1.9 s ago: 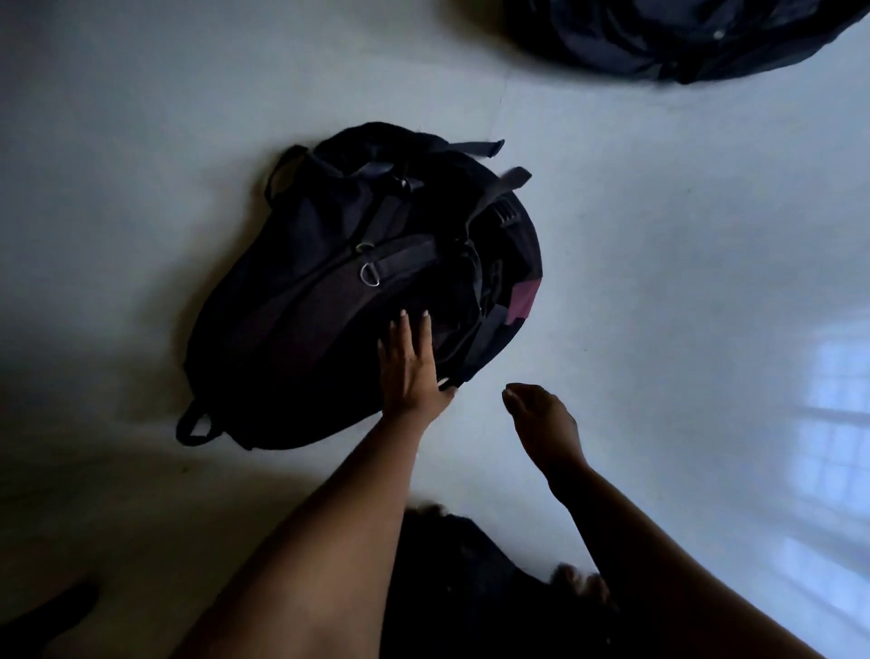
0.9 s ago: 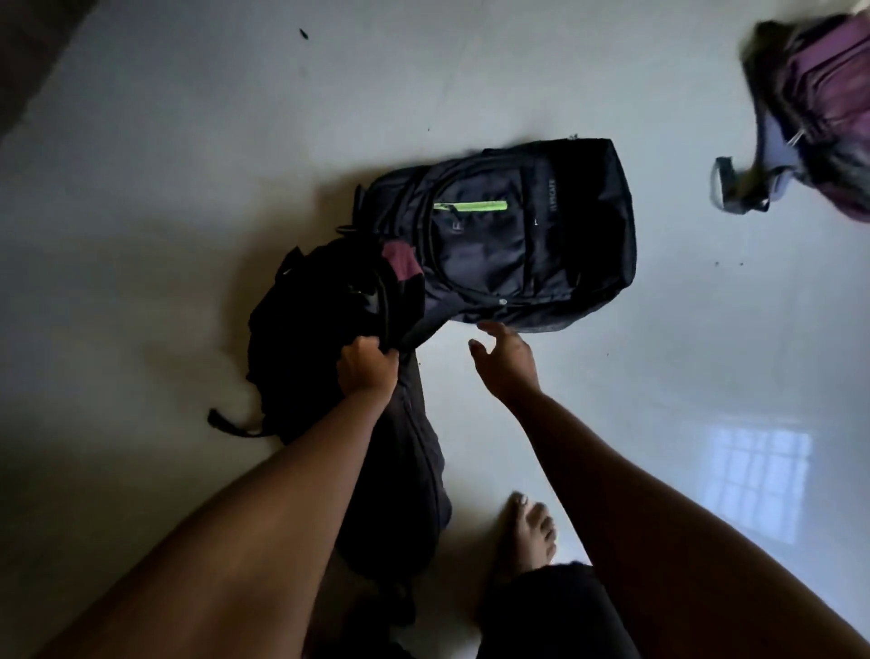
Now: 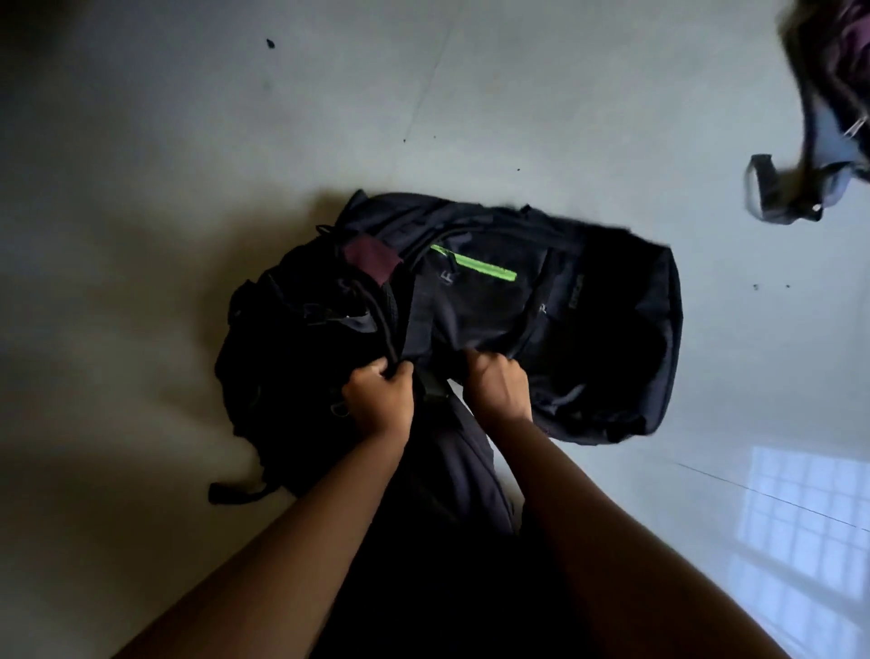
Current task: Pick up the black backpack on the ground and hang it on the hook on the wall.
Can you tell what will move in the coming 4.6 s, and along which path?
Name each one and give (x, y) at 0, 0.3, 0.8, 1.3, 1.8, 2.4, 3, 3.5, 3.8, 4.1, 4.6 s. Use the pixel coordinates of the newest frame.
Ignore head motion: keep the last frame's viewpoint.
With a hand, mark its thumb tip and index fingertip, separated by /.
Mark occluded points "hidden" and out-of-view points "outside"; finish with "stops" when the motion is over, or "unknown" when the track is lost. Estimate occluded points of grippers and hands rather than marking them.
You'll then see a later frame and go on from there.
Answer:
black backpack with maroon trim: (356, 394) (423, 426) hidden hidden hidden hidden hidden hidden hidden hidden hidden
black backpack with green zipper: (523, 312) (563, 403) hidden hidden hidden hidden hidden hidden hidden hidden hidden
left hand: (402, 358)/(386, 360) (367, 364)/(328, 415) unknown
right hand: (480, 369)/(467, 356) (533, 355)/(491, 304) unknown

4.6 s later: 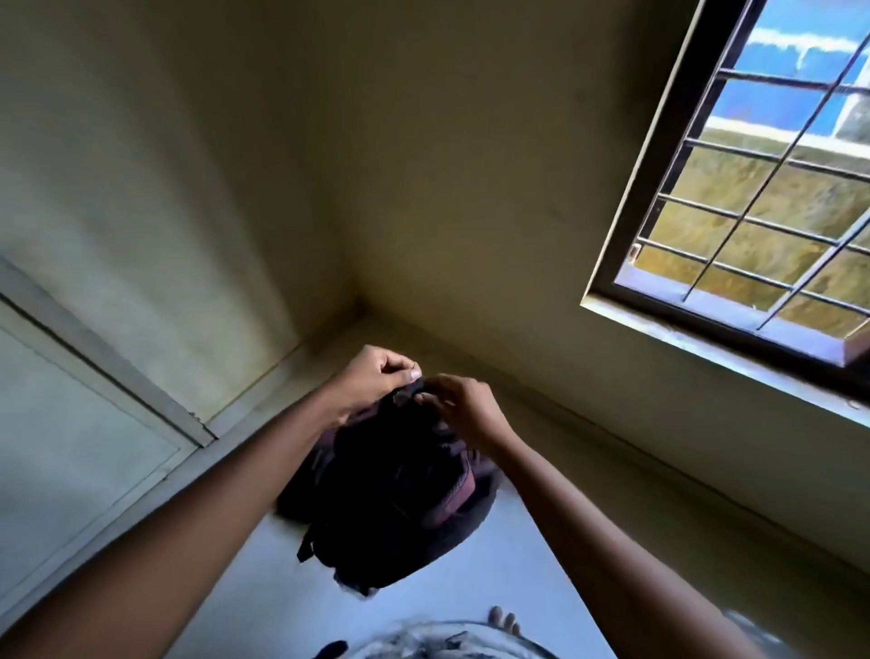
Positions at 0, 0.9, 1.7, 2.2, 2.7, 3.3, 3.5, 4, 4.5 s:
black backpack with maroon trim: (397, 489) (451, 189) outside outside outside outside outside outside outside
left hand: (415, 375)/(424, 373) (449, 30)/(442, 32) outside outside outside outside outside outside outside
right hand: (419, 397)/(417, 389) (485, 15)/(482, 31) outside outside outside outside outside outside outside/(423, 0)

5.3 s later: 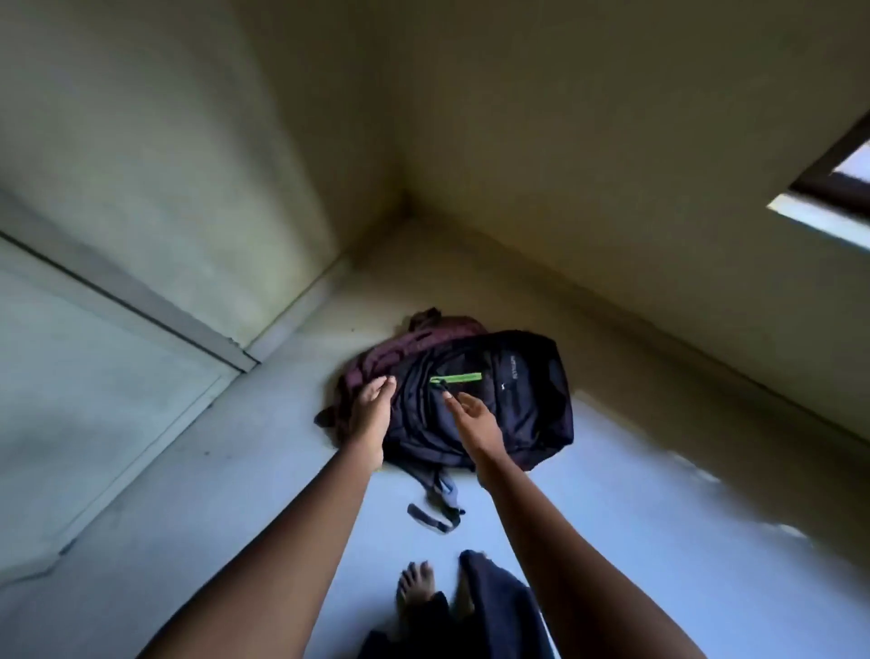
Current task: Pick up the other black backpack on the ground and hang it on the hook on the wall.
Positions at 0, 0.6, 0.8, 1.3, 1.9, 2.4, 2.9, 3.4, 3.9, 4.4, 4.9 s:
black backpack with green zipper: (478, 401) (461, 415) (455, 416) (422, 419) (264, 505) (350, 411) (558, 25) outside hidden hidden hidden
left hand: (395, 382)/(391, 378) (370, 428)/(371, 429) (377, 422)/(376, 426) (368, 427)/(363, 421) (270, 412)/(274, 390) (334, 242)/(329, 204) outside unknown
right hand: (441, 394)/(452, 397) (380, 435)/(400, 423) (378, 435)/(386, 440) (371, 437)/(382, 442) (302, 399)/(315, 391) (373, 222)/(374, 219) outside unknown

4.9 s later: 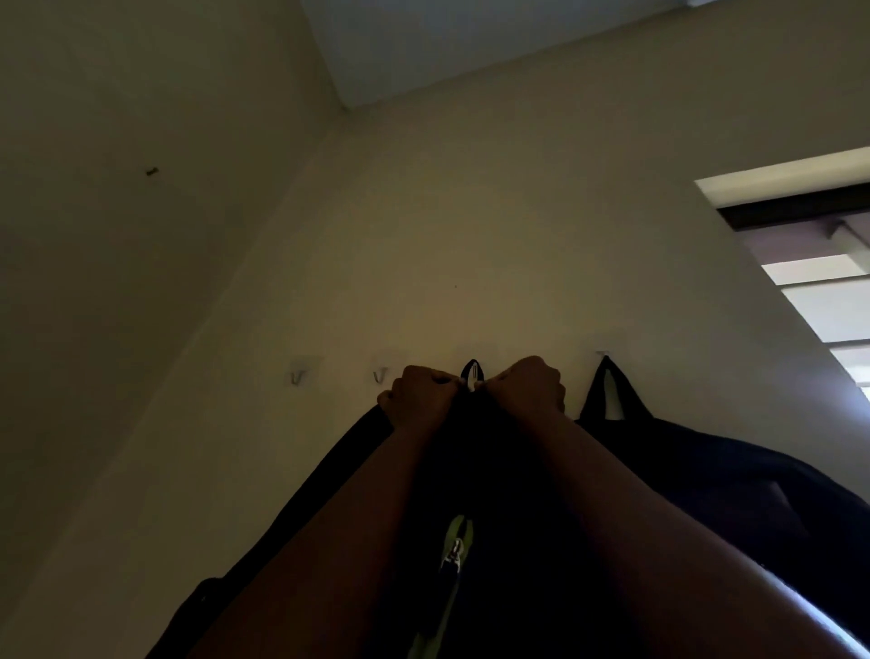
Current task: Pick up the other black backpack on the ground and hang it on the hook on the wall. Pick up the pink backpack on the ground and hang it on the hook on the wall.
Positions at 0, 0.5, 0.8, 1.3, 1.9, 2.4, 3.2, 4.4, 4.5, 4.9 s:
black backpack with green zipper: (469, 557) (476, 574) (457, 612) hidden hidden hidden hidden hidden hidden hidden
left hand: (460, 379)/(459, 381) (458, 388)/(453, 397) (426, 397)/(431, 391) outside unknown
right hand: (476, 375)/(506, 387) (489, 386)/(505, 391) (454, 383)/(452, 381) outside unknown

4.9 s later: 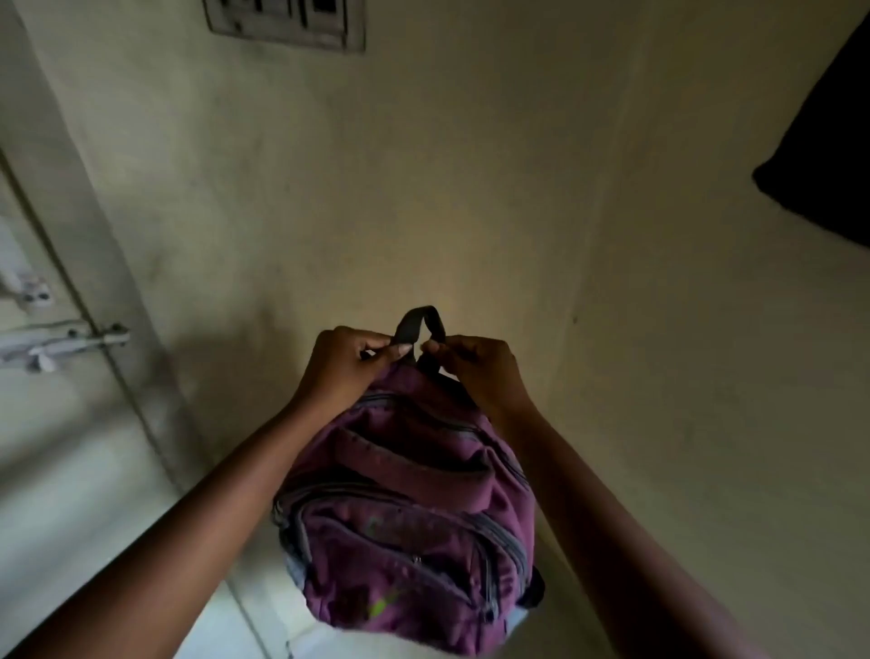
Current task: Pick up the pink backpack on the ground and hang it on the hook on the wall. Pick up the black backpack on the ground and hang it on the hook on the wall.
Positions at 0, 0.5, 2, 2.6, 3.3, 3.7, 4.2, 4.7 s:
pink backpack: (411, 516) (505, 247) outside outside outside outside hidden hidden
left hand: (405, 343)/(404, 342) (484, 56)/(478, 54) outside outside outside outside unknown
right hand: (430, 340)/(424, 354) (522, 62)/(510, 72) outside outside outside outside/(85, 59) unknown

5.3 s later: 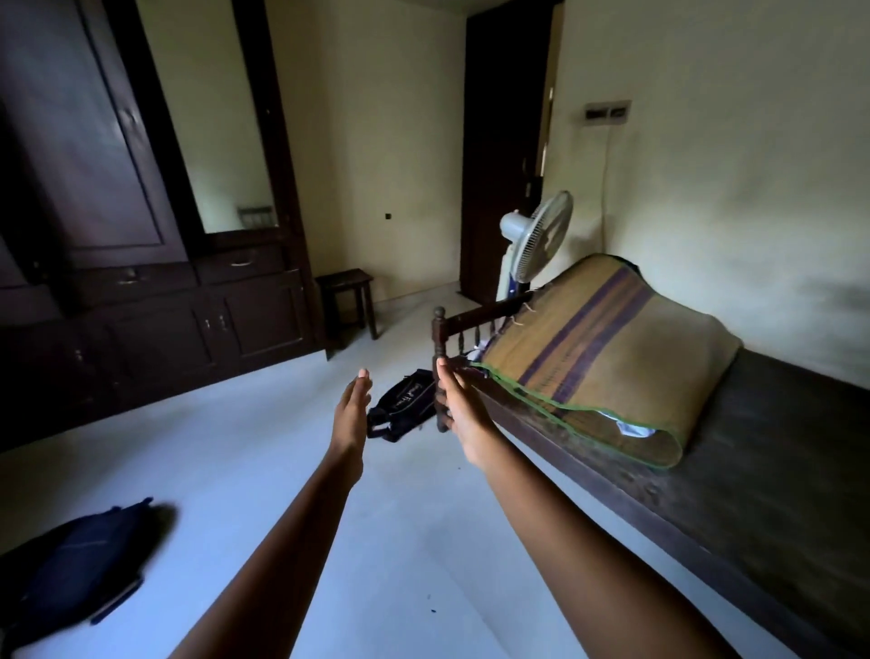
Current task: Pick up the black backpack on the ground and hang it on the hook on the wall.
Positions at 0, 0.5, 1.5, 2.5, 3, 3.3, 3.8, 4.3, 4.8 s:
black "Good Friends" backpack: (404, 405) (404, 405) (407, 393) (392, 427) (320, 470) (285, 491) (261, 503) (274, 503) (282, 497)
black RBK backpack with blue stripe: (71, 571) (71, 571) (71, 571) (71, 571) (71, 571) (71, 571) (68, 573) (96, 609) (89, 644)
left hand: (366, 372)/(371, 371) (325, 327)/(325, 335) (339, 366)/(338, 374) (318, 417)/(316, 424) (219, 488)/(213, 497) (163, 508)/(144, 519) (117, 557)/(107, 537) (149, 588)/(136, 587) (154, 544)/(119, 552)
right hand: (431, 348)/(424, 362) (365, 314)/(363, 327) (349, 374)/(355, 383) (336, 421)/(330, 425) (236, 474)/(231, 477) (179, 497)/(177, 498) (157, 529)/(155, 529) (176, 531)/(174, 532) (178, 510)/(177, 511)

